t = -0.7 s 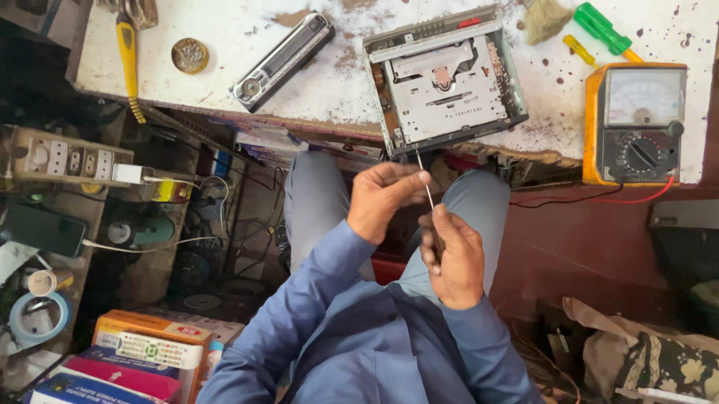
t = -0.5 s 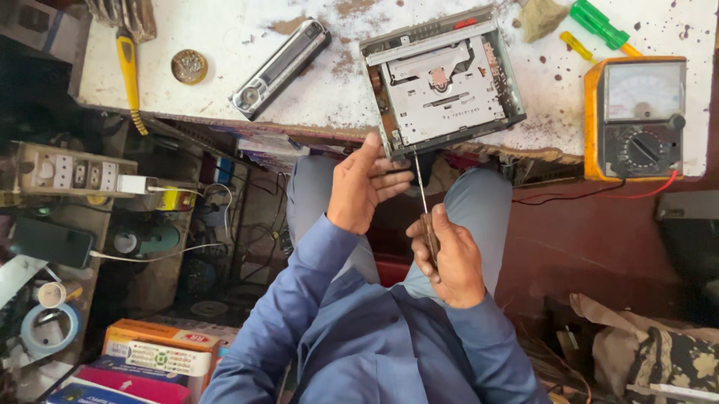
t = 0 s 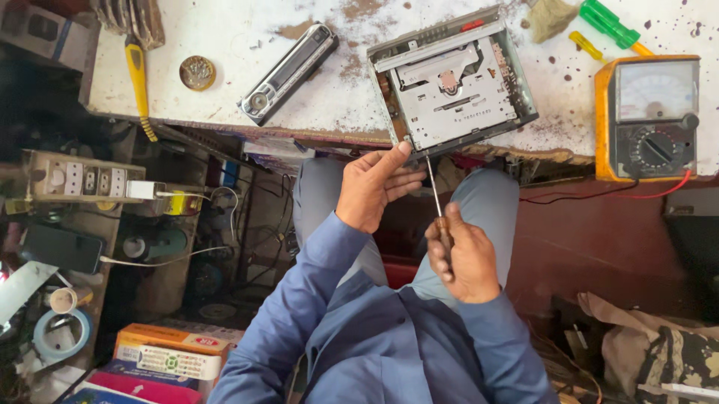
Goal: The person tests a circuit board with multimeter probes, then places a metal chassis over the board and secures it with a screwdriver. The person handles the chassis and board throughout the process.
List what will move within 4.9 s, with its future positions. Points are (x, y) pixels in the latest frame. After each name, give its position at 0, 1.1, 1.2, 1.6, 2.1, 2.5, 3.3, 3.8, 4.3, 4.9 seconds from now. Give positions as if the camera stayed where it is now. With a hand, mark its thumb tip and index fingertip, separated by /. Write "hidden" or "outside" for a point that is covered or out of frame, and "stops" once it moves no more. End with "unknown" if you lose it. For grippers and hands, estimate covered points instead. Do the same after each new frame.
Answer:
screwdriver with brown handle: (440, 218) (470, 192) (470, 190) (464, 200) (440, 231) (440, 223) (443, 219) (443, 222) (439, 224) (436, 223)
left hand: (401, 147)/(408, 156) (434, 164)/(386, 34) (434, 166)/(387, 36) (430, 172)/(385, 42) (412, 188)/(377, 55) (410, 184)/(373, 51) stops
right hand: (460, 205)/(433, 232) (480, 188)/(461, 210) (476, 195)/(465, 201) (469, 197)/(455, 209) (453, 223)/(425, 241) (455, 216)/(431, 238) (446, 221)/(436, 228) (449, 217)/(433, 234) (455, 217)/(433, 240) (447, 221)/(424, 239)

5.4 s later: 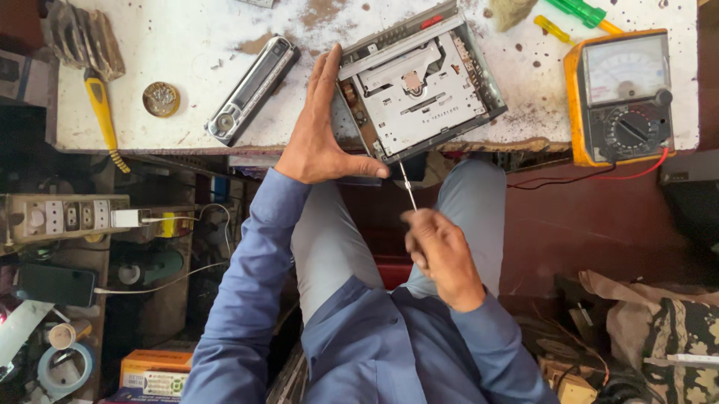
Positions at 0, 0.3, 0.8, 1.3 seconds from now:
right hand: (425, 213)/(410, 228) (430, 209)/(408, 241) (436, 203)/(413, 236) (436, 205)/(410, 238)

